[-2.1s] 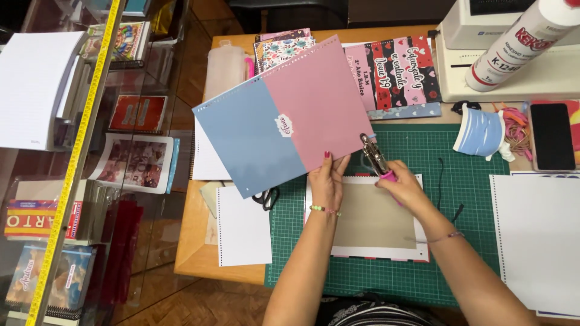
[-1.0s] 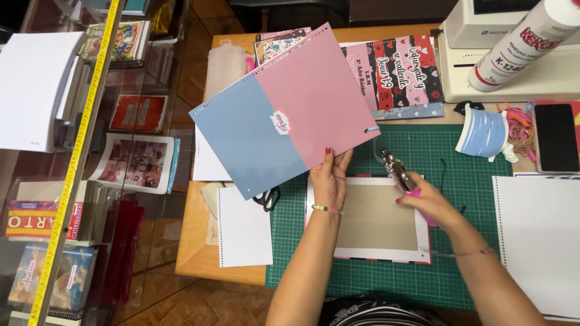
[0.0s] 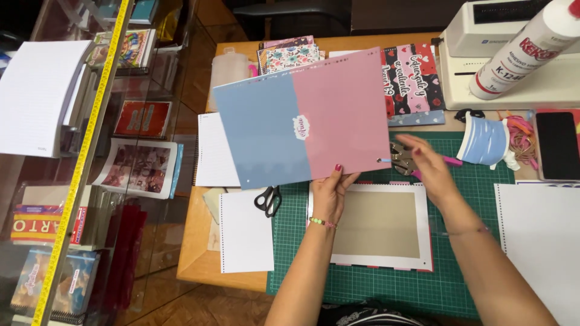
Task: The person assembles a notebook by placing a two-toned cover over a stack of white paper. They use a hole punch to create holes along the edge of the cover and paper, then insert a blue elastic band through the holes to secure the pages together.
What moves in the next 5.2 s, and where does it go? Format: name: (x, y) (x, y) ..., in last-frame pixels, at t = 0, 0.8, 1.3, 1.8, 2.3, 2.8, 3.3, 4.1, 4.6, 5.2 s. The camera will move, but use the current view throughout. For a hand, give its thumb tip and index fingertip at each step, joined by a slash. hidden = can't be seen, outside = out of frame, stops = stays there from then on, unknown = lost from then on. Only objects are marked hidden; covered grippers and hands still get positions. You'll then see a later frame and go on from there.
blue and pink notebook cover: (304, 121) (288, 195) (292, 186) (296, 185) (350, 174) (338, 124) (374, 155) (369, 187) stops
light blue elastic band: (384, 160) (377, 187) (381, 216) (388, 216) (378, 194) (388, 194) (391, 204) (360, 225) (348, 225) (349, 227)
left hand: (340, 163)/(338, 159) (306, 147)/(311, 140) (320, 148)/(337, 136) (315, 146)/(334, 142) (302, 148)/(322, 154) (313, 150)/(306, 149) (361, 183)/(340, 171) (346, 216)/(352, 226) (339, 212)/(339, 211) (325, 209)/(327, 210)
right hand: (411, 147)/(399, 136) (371, 199)/(382, 180) (373, 202)/(361, 193) (385, 210)/(363, 197) (393, 204)/(362, 176) (396, 199)/(393, 202) (380, 165)/(378, 174) (342, 212)/(332, 198) (343, 213)/(331, 197) (372, 227)/(363, 225)

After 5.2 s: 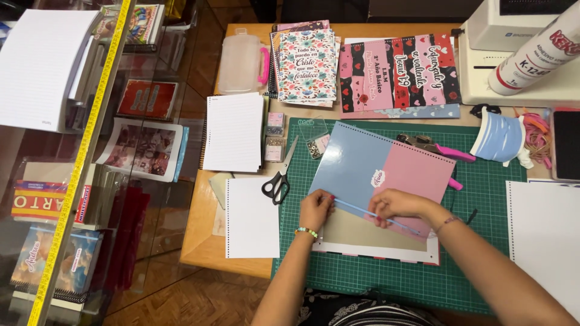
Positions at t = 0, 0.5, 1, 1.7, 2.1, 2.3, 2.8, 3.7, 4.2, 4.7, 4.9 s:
light blue elastic band: (370, 214) (365, 211) (364, 211) (366, 211) (365, 210) (365, 210) (365, 210) (366, 209) (365, 204) stops
left hand: (334, 199)/(335, 200) (328, 195)/(329, 197) (327, 194)/(328, 196) (332, 194)/(334, 195) (332, 193)/(334, 194) (332, 193)/(333, 195) (332, 193)/(334, 194) (332, 192)/(334, 193) (333, 181)/(334, 183) (311, 176)/(310, 179) (312, 177)/(308, 181)
right hand: (379, 218)/(371, 217) (399, 226)/(391, 224) (398, 225)/(389, 221) (397, 225)/(387, 217) (397, 224)/(388, 220) (398, 224)/(388, 220) (398, 224)/(388, 221) (397, 224)/(390, 218) (396, 224)/(391, 220) (394, 222)/(389, 219) (392, 219)/(389, 218)

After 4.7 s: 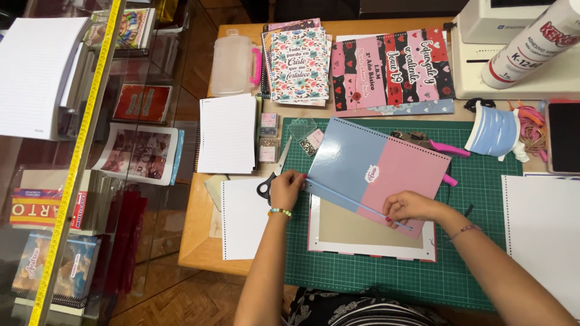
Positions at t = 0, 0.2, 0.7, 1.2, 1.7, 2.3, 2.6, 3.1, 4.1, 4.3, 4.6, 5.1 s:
light blue elastic band: (355, 203) (356, 204) (355, 203) (357, 201) (356, 201) (356, 202) (356, 202) (356, 202) (430, 247) (433, 247) (428, 253) (446, 259)
left hand: (305, 176)/(304, 180) (306, 178)/(302, 181) (305, 179)/(303, 182) (311, 175)/(308, 177) (306, 176)/(305, 179) (307, 177)/(306, 179) (308, 177)/(306, 180) (309, 176)/(306, 180) (339, 202)/(338, 203) (341, 207)/(340, 210) (365, 205)/(365, 204) (391, 225)/(392, 219)
right hand: (389, 220)/(385, 217) (388, 217)/(384, 216) (391, 217)/(380, 212) (389, 214)/(379, 210) (391, 214)/(379, 210) (390, 214)/(375, 208) (390, 214)/(375, 208) (391, 215)/(376, 211) (392, 210)/(392, 203) (405, 232)/(419, 226) (406, 236)/(414, 230) (407, 235)/(401, 230)

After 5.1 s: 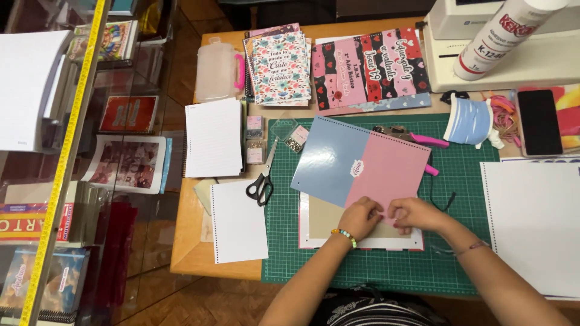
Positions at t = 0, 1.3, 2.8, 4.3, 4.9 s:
blue and pink notebook cover: (360, 169) (359, 167) (363, 166) (369, 141) (367, 140)
light blue elastic band: (433, 246) (358, 204) (324, 183) (346, 192) (344, 191)
left hand: (379, 218)/(380, 211) (320, 193)/(321, 190) (299, 170)/(296, 169) (320, 176)/(320, 159) (319, 175)/(318, 161)
right hand: (396, 227)/(389, 222) (336, 194)/(322, 189) (317, 178)/(313, 177) (333, 172)/(335, 171) (335, 172)/(336, 171)

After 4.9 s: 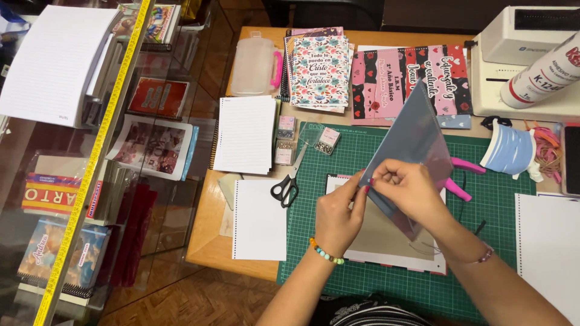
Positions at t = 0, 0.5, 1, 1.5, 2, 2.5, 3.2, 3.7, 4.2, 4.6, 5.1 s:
blue and pink notebook cover: (412, 157) (414, 155) (414, 155) (421, 152) (428, 159) (423, 163) (423, 161) (424, 164) (422, 165) (426, 168) (429, 173)
light blue elastic band: (388, 206) (386, 207) (389, 210) (394, 209) (394, 208) (386, 209) (382, 207) (381, 212) (378, 210) (382, 216) (385, 219)
left hand: (364, 187)/(364, 172) (369, 191)/(369, 175) (370, 194)/(372, 180) (376, 199)/(380, 186) (376, 202)/(385, 185) (368, 190)/(376, 189) (363, 191)/(367, 191) (362, 195)/(365, 197) (357, 193)/(359, 193) (360, 196)/(363, 194) (372, 200)/(371, 188)
right hand: (374, 184)/(376, 183) (377, 185)/(379, 186) (383, 189)/(380, 189) (390, 192)/(399, 185) (392, 191)/(386, 175) (381, 195)/(377, 180) (382, 195)/(377, 177) (374, 202)/(380, 184) (370, 201)/(374, 189) (370, 198)/(379, 190) (376, 196)/(382, 191)

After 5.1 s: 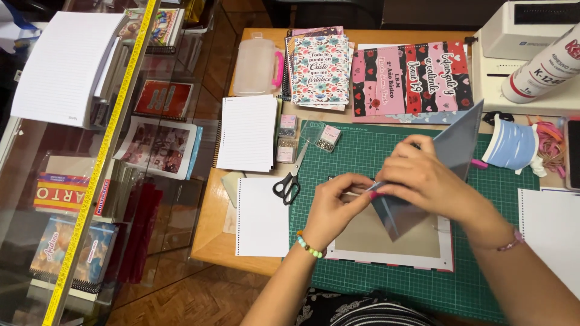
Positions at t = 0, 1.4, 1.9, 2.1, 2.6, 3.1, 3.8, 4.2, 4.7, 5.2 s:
blue and pink notebook cover: (430, 168) (416, 197) (413, 204) (408, 201) (386, 199) (351, 232) (358, 234) (356, 231) (355, 226) (321, 170)
light blue elastic band: (385, 213) (379, 142) (374, 148) (372, 148) (371, 144) (387, 159) (410, 155) (404, 180) (404, 180) hidden
left hand: (372, 194)/(372, 182) (352, 145)/(356, 148) (350, 152)/(352, 151) (348, 153)/(351, 152) (353, 146)/(352, 141) (365, 139)/(372, 139) (395, 147)/(385, 150) (384, 139)/(380, 144) (372, 134)/(377, 137) (291, 107)/(299, 104)
right hand: (376, 190)/(382, 185) (378, 151)/(371, 146) (376, 159)/(369, 154) (376, 160)/(370, 156) (382, 153)/(382, 150) (379, 145)/(375, 142) (399, 124)/(399, 134) (411, 121)/(407, 129) (386, 158)/(379, 154) (431, 166)/(429, 158)

